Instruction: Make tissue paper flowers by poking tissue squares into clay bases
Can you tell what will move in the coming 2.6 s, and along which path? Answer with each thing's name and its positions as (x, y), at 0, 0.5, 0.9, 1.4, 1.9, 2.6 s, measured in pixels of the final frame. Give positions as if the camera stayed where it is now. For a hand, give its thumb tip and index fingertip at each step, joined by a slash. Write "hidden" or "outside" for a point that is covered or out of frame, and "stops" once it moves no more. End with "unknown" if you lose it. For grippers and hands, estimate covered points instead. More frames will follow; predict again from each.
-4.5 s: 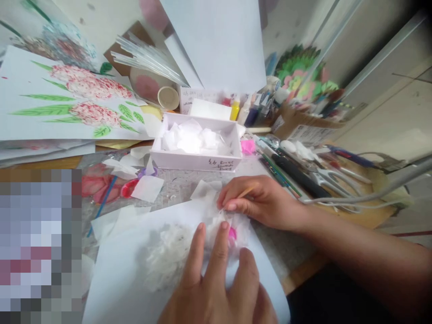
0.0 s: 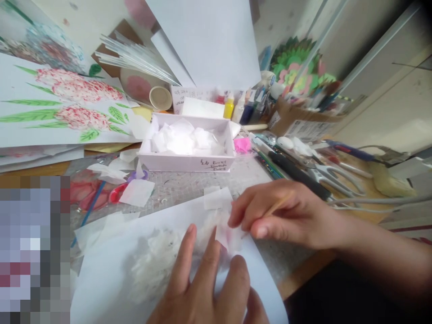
thin wooden poking tool: (277, 206) (241, 210) (253, 197) (244, 205) (251, 178) (257, 185)
right hand: (249, 233)/(254, 241) (222, 230)/(228, 235) (235, 213)/(243, 227) (230, 222)/(239, 234) (228, 191)/(235, 205) (234, 196)/(235, 211)

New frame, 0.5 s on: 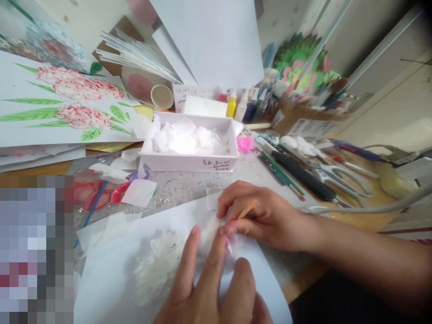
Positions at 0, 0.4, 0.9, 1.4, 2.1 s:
thin wooden poking tool: (245, 212) (257, 199) (249, 207) (255, 179) (263, 187)
right hand: (226, 232)/(232, 237) (240, 215)/(247, 229) (234, 224)/(243, 237) (232, 192)/(239, 207) (239, 198)/(240, 214)

